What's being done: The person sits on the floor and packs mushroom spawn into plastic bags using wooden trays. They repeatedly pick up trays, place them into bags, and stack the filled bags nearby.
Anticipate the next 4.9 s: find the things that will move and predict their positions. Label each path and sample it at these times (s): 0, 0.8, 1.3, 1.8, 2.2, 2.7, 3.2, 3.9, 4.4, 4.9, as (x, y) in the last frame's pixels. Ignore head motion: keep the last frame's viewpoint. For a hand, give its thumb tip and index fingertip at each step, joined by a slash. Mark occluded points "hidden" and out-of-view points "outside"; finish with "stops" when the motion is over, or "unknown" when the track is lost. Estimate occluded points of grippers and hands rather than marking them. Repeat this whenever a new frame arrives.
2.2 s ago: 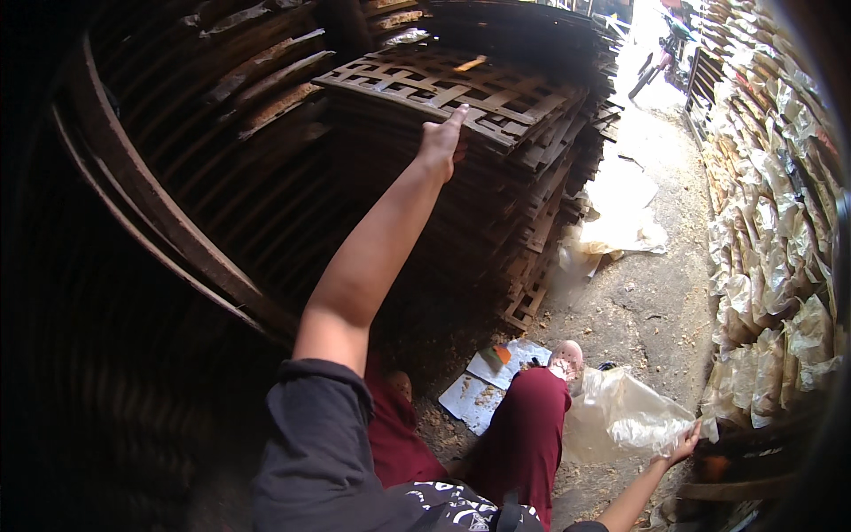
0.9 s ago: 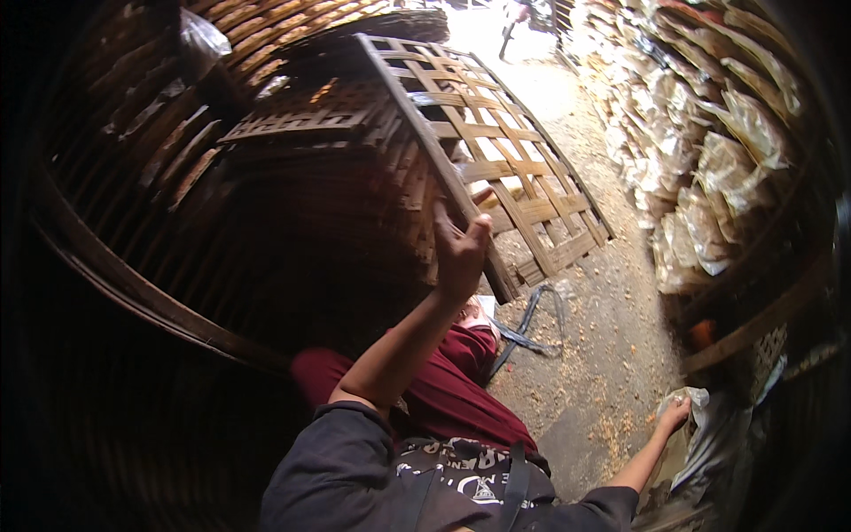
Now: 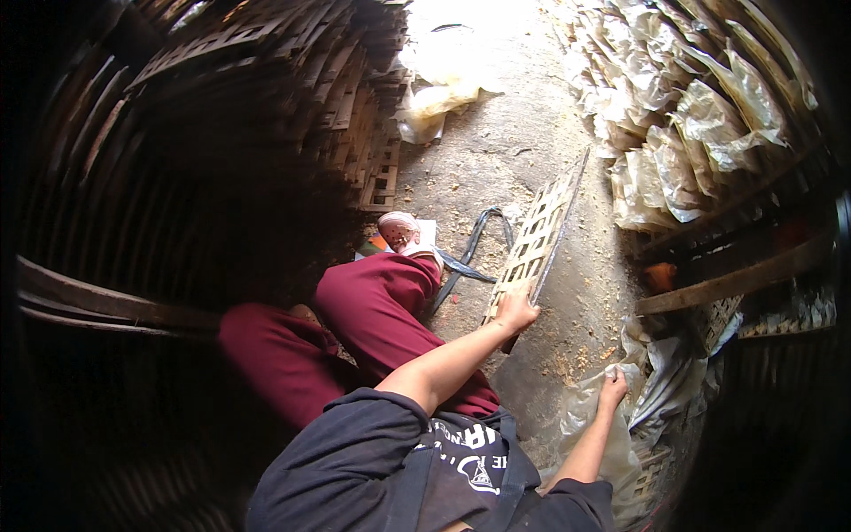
woven bamboo lattice tray: (539, 239) (435, 121) (188, 298) (239, 287) (295, 276) (310, 282) (261, 320) stops
translucent plastic sheet: (594, 432) (588, 374) (631, 358) (620, 347) (621, 335) (609, 328) (392, 174) (255, 285) (232, 296) (238, 291)
left hand: (533, 304)/(528, 280) (565, 271)/(544, 228) (466, 364)/(433, 343) (305, 242)/(310, 260) (338, 223)/(337, 239) (341, 251)/(343, 255) (305, 291)/(296, 271) (234, 288)/(229, 276) (196, 260)/(196, 256) (177, 262)/(177, 258)
right hand: (609, 375)/(617, 366) (624, 332)/(630, 321) (656, 318)/(660, 308) (633, 301)/(637, 292) (623, 317)/(627, 304) (635, 244)/(643, 227) (352, 139)/(350, 132) (268, 237)/(268, 232) (252, 266)/(254, 220) (293, 233)/(292, 225)

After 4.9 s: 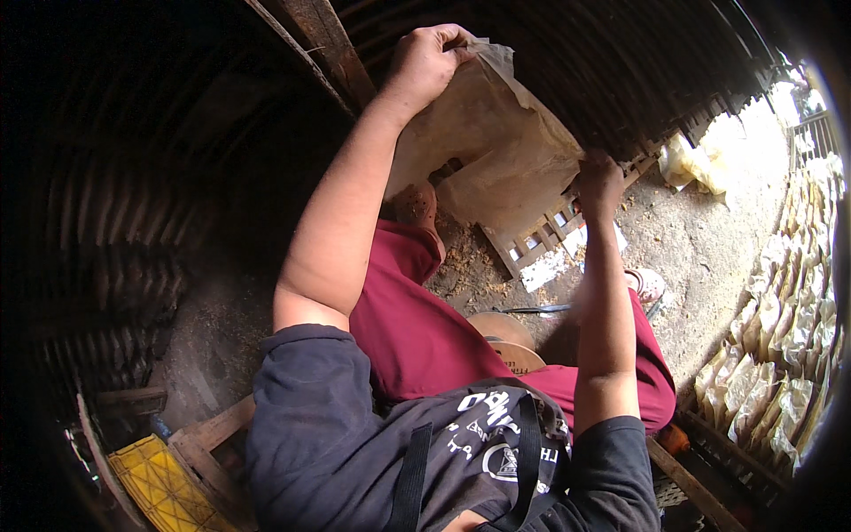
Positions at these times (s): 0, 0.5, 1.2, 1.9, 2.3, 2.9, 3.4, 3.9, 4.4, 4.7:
woven bamboo lattice tray: (521, 239) (521, 239) (521, 239) (521, 239) (521, 239) (521, 239) (521, 239) (521, 239) (521, 239) (523, 129)
translucent plastic sheet: (489, 146) (475, 124) (550, 133) (513, 167) (487, 166) (486, 159) (486, 172) (497, 176) (502, 178) (502, 183)
left hand: (475, 49)/(475, 45) (431, 40)/(431, 35) (576, 68)/(567, 55) (488, 53)/(479, 51) (456, 86)/(451, 84) (454, 94)/(448, 81) (449, 149)/(450, 132) (454, 146)/(451, 128) (454, 144)/(460, 127) (452, 157)/(456, 140)
right hand: (584, 160)/(586, 151) (550, 129)/(552, 126) (600, 183)/(597, 177) (595, 147)/(598, 144) (545, 145)/(551, 146) (572, 193)/(576, 197) (560, 204)/(567, 205) (592, 206)/(602, 210) (562, 240)/(564, 261) (568, 237)/(562, 251)

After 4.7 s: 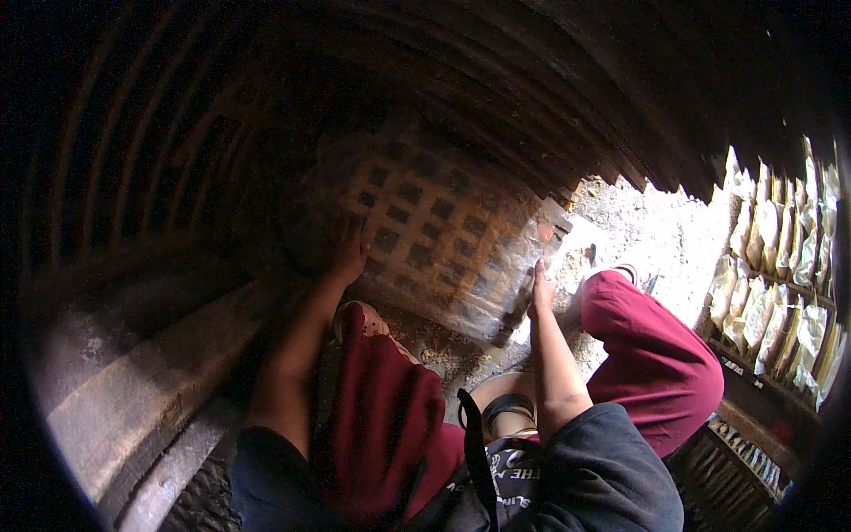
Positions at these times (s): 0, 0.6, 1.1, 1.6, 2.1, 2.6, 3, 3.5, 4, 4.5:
woven bamboo lattice tray: (440, 234) (453, 238) (580, 325) (667, 389) (616, 503) outside (620, 514) (655, 459) (663, 412) (611, 370)
translucent plastic sheet: (436, 239) (459, 290) (603, 393) (684, 443) (626, 527) outside outside (679, 523) (687, 470) (666, 443)
left hand: (364, 241)/(357, 217) (358, 244)/(346, 221) (482, 304)/(475, 254) (626, 365)/(630, 327) (551, 241)/(553, 217) (581, 264)/(587, 245) (671, 493)/(681, 472) (702, 480)/(694, 466) (679, 425)/(667, 427) (668, 401)/(662, 393)
right hand: (538, 261)/(536, 269) (570, 309)/(557, 301) (685, 426)/(674, 411) (678, 504)/(681, 489) outside outside outside outside (664, 526)/(669, 519) (648, 492)/(647, 479)

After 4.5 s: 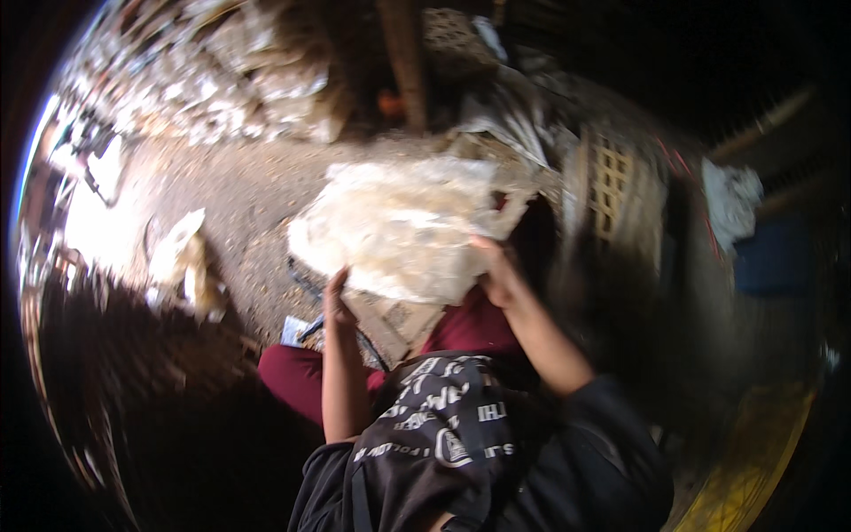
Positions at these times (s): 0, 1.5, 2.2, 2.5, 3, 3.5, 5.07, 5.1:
woven bamboo lattice tray: (415, 250) (298, 269) (304, 275) (301, 274) (310, 275) (358, 240) (304, 260) (304, 257)
translucent plastic sheet: (403, 233) (297, 259) (302, 265) (298, 265) (306, 263) (347, 230) (308, 272) (308, 269)
translucent plastic sheet: (645, 219) (648, 173) (606, 195) (600, 211) (610, 214) (600, 179) stops
left hand: (347, 267)/(355, 262) (259, 326)/(262, 316) (266, 324)/(270, 317) (266, 324)/(268, 315) (268, 330)/(270, 320) (297, 297)/(300, 293) (278, 317)/(293, 283) (277, 316)/(293, 282)
right hand: (477, 236)/(468, 233) (598, 222)/(599, 218) (618, 230)/(627, 231) (634, 278)/(638, 280) (649, 283)/(651, 290) (639, 214)/(649, 206) (298, 174)/(299, 153) (298, 171)/(301, 151)

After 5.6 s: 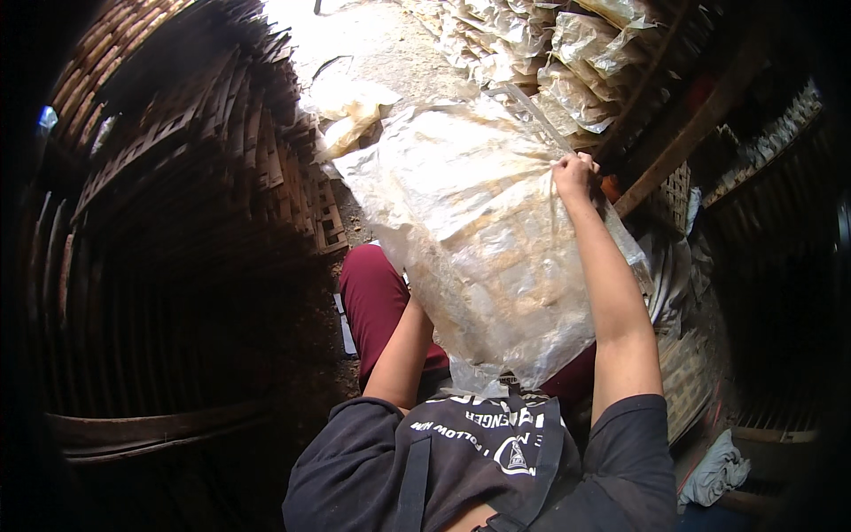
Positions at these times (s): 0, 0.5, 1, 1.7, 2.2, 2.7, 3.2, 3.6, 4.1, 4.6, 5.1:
woven bamboo lattice tray: (492, 223) (504, 227) (522, 235) (525, 231) (597, 320) (649, 393) (659, 388) (653, 388) (637, 380) (623, 387) hidden
translucent plastic sheet: (485, 239) (497, 244) (514, 251) (508, 235) (586, 324) (646, 392) (636, 373) (645, 383) (635, 377) (619, 384) hidden
left hand: (421, 241)/(451, 234) (428, 240)/(460, 236) (428, 237)/(462, 232) (433, 217)/(460, 209) (546, 268)/(571, 278) (500, 256)/(524, 264) (395, 221)/(419, 216) (401, 224)/(426, 220) (386, 230)/(408, 225) (266, 260)/(270, 267) (225, 344)/(222, 335)
right hand: (551, 164)/(558, 164) (586, 169)/(591, 173) (592, 175)/(608, 162) (533, 355)/(578, 338) (592, 415)/(591, 398) (619, 439)/(625, 428) (621, 432)/(629, 422) (614, 426)/(619, 416) (599, 423)/(600, 413) (583, 404)/(574, 408) (498, 273)/(498, 269)

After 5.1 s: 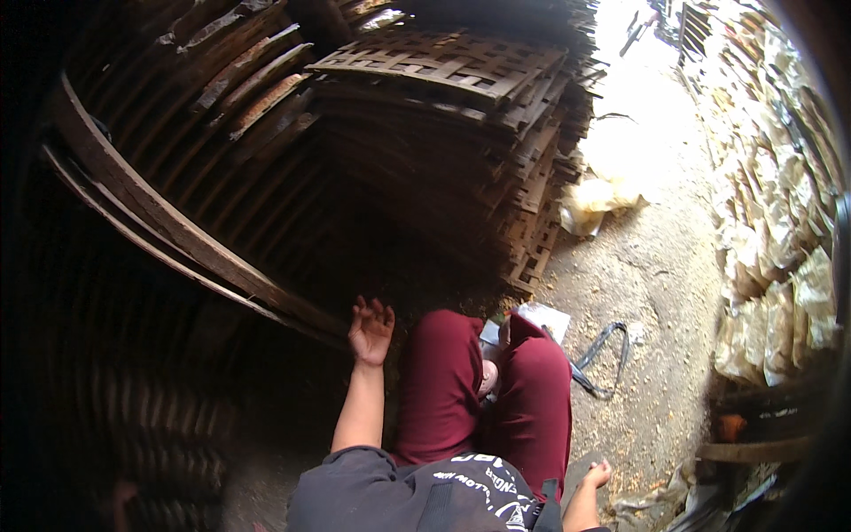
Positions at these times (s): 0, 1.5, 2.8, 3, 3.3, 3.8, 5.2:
woven bamboo lattice tray: (439, 63) (589, 4) (653, 383) (616, 391) (609, 402) (621, 384) (443, 277)
left hand: (353, 305)/(359, 295) (371, 273)/(373, 264) (414, 313)/(415, 302) (410, 317)/(410, 306) (412, 320)/(412, 308) (415, 329)/(414, 317) (315, 365)/(317, 359)
right hand: (600, 463)/(603, 459) (723, 62)/(726, 52) (659, 446)/(666, 445) (614, 471)/(627, 454) (595, 477)/(610, 455) (618, 469)/(630, 450) (510, 313)/(501, 299)

